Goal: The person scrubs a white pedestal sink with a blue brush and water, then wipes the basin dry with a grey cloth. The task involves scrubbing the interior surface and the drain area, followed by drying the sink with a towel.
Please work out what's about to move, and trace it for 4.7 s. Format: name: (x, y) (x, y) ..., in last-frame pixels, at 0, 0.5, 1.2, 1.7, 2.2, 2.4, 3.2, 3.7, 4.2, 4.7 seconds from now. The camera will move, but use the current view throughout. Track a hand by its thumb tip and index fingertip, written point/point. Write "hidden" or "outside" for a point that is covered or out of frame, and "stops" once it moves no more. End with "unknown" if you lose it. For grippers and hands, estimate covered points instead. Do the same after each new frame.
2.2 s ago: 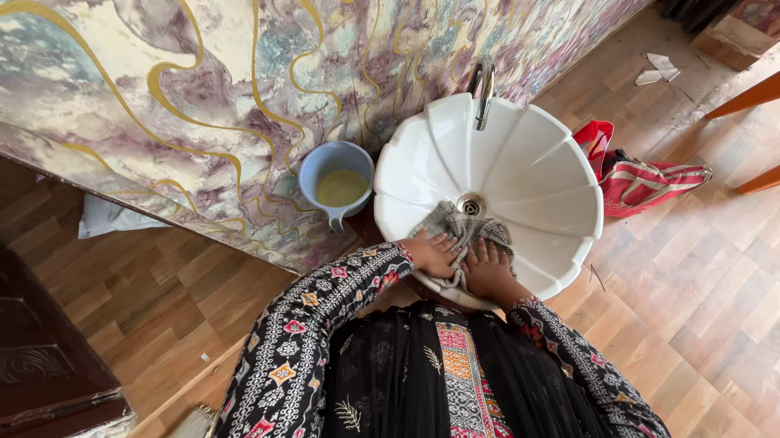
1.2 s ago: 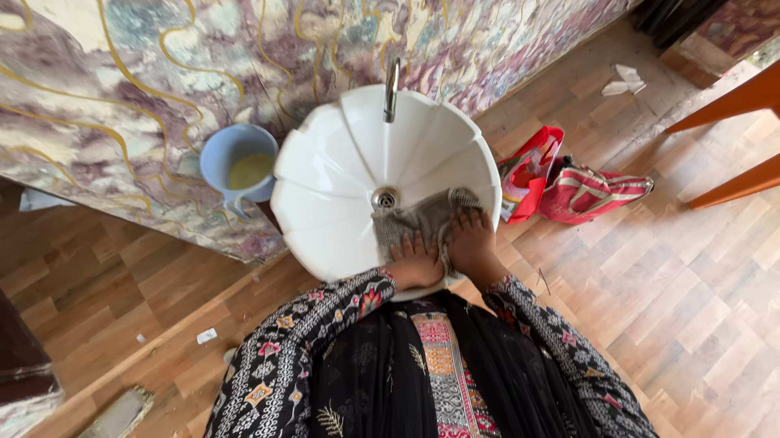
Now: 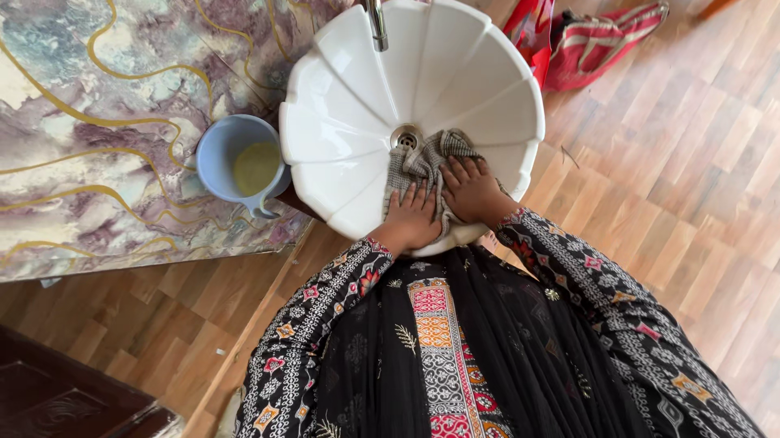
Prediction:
grey striped cloth: (431, 169) (368, 184) (422, 182) (373, 146) (325, 100) (328, 85) (403, 125) (411, 212) (403, 190) (435, 127)
left hand: (440, 220)/(430, 188) (372, 220)/(355, 179) (436, 226)/(420, 194) (380, 186)/(364, 151) (329, 127)/(304, 94) (332, 105)/(302, 74) (411, 152)/(400, 123) (385, 201)/(373, 190) (343, 187)/(318, 168) (454, 179)/(437, 152)
right hand: (444, 190)/(444, 163) (386, 217)/(390, 190) (442, 213)/(441, 185) (399, 181)/(394, 152) (346, 123)/(341, 88) (346, 110)/(342, 75) (422, 160)/(417, 131) (446, 241)/(436, 225) (430, 213)/(426, 183) (458, 146)/(456, 113)

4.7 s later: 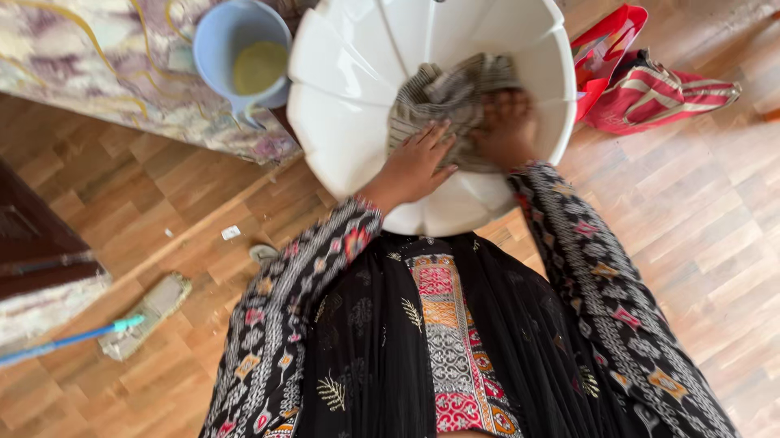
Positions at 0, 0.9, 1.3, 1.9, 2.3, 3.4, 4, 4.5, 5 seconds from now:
grey striped cloth: (456, 107) (492, 128) (476, 57) (375, 26) (381, 68) (424, 137) (449, 101) (442, 134) (501, 97)
left hand: (452, 172)/(446, 136) (507, 178)/(497, 146) (455, 92)/(454, 64) (376, 54)/(360, 29) (395, 110)/(383, 98) (432, 191)/(398, 134) (454, 157)/(418, 104) (475, 181)/(431, 155) (538, 134)/(508, 108)
right hand: (469, 138)/(483, 102) (513, 158)/(525, 120) (501, 95)/(507, 51) (411, 75)/(407, 31) (427, 99)/(409, 64) (447, 135)/(436, 96) (472, 74)/(474, 32) (455, 163)/(425, 141) (518, 105)/(503, 84)

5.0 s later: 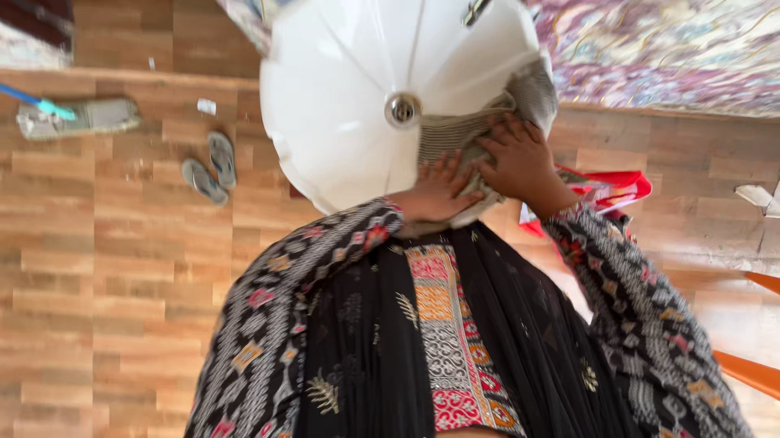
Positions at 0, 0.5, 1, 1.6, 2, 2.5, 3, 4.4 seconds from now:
grey striped cloth: (473, 146) (503, 63) (472, 64) (466, 199) (430, 221) (387, 123) (396, 67) (417, 148)
left hand: (481, 196)/(474, 160) (483, 117)/(488, 59) (456, 126)/(454, 82) (467, 245)/(448, 204) (431, 284)/(410, 234) (376, 163)/(366, 101) (382, 123)/(382, 63) (418, 198)/(399, 152)
right hand: (481, 162)/(482, 136) (488, 76)/(505, 45) (458, 98)/(471, 54) (458, 221)/(462, 198) (430, 261)/(417, 233) (394, 154)/(400, 120) (389, 94)/(398, 61) (408, 180)/(410, 153)

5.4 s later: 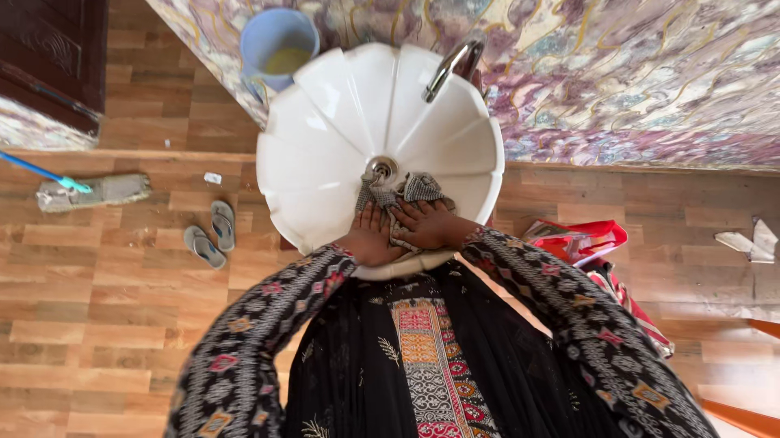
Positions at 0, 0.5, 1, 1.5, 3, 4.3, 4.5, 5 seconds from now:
grey striped cloth: (402, 207) (395, 220) (392, 178) (391, 138) (381, 187) (452, 162) (436, 188) (378, 200)
left hand: (405, 250)/(386, 212) (400, 266)/(380, 233) (395, 229)/(377, 187) (401, 184)/(379, 143) (380, 232)/(367, 194) (461, 205)/(439, 177) (447, 230)/(424, 202) (379, 231)/(363, 197)
right hand: (396, 238)/(394, 208) (397, 256)/(390, 234) (386, 209)/(386, 182) (390, 170)/(383, 142) (378, 218)/(377, 189) (458, 183)/(454, 161) (442, 209)/(435, 185) (386, 233)/(380, 207)

